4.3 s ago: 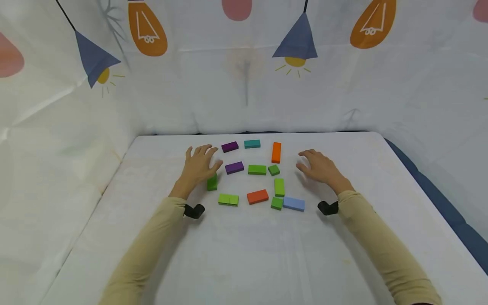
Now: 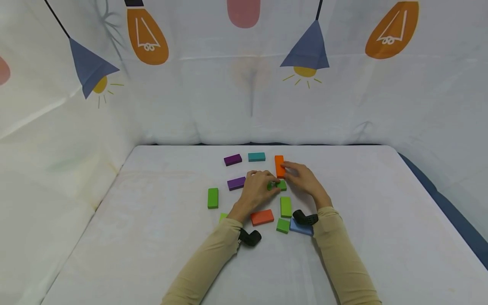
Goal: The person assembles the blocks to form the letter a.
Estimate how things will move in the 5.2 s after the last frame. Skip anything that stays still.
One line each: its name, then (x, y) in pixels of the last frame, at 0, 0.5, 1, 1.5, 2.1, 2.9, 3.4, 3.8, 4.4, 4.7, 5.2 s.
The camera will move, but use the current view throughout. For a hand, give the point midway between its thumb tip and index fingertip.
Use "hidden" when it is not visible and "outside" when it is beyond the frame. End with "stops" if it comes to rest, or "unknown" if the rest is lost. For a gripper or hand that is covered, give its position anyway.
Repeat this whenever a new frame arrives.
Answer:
left hand: (282, 187) (282, 187) (282, 188) (282, 187) (280, 188) (268, 186) stops

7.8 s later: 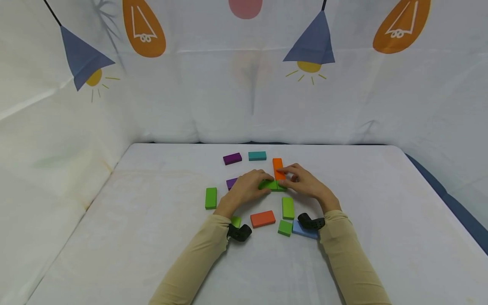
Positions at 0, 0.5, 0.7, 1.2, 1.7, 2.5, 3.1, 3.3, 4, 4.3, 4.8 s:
violet rectangular block: (231, 183) (231, 183) (231, 183) (231, 183) (231, 183) (239, 184) (239, 183) (239, 183) (241, 182) stops
left hand: (273, 188) (273, 187) (274, 187) (266, 181) (250, 178) (243, 183) (243, 184) (243, 184) (245, 183) stops

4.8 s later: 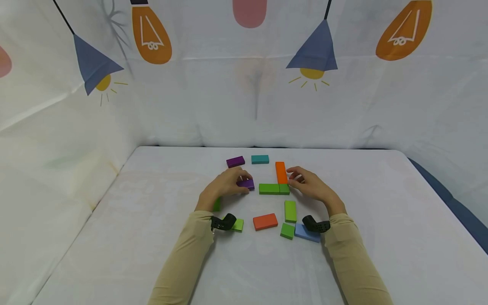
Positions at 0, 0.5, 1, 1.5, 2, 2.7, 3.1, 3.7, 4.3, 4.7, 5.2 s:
left hand: (250, 187) (253, 188) (255, 189) (256, 191) (256, 191) (255, 191) (257, 187) (255, 163) (262, 158) (267, 160) (270, 158)

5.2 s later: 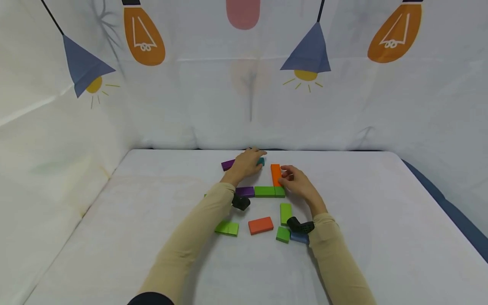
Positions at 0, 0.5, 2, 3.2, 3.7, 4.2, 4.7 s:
teal rectangular block: (260, 162) (261, 161) (263, 163) (266, 169) stops
left hand: (265, 160) (263, 161) (264, 163) (268, 169) stops

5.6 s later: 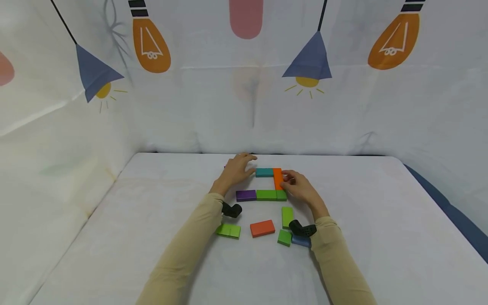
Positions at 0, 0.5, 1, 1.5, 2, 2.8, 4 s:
dark magenta rectangular block: (225, 167) (225, 167) (231, 169) (229, 170) (229, 171) (233, 172) (241, 174)
left hand: (257, 165) (239, 164) (234, 167) (233, 169) (233, 170) (235, 170) (241, 174)

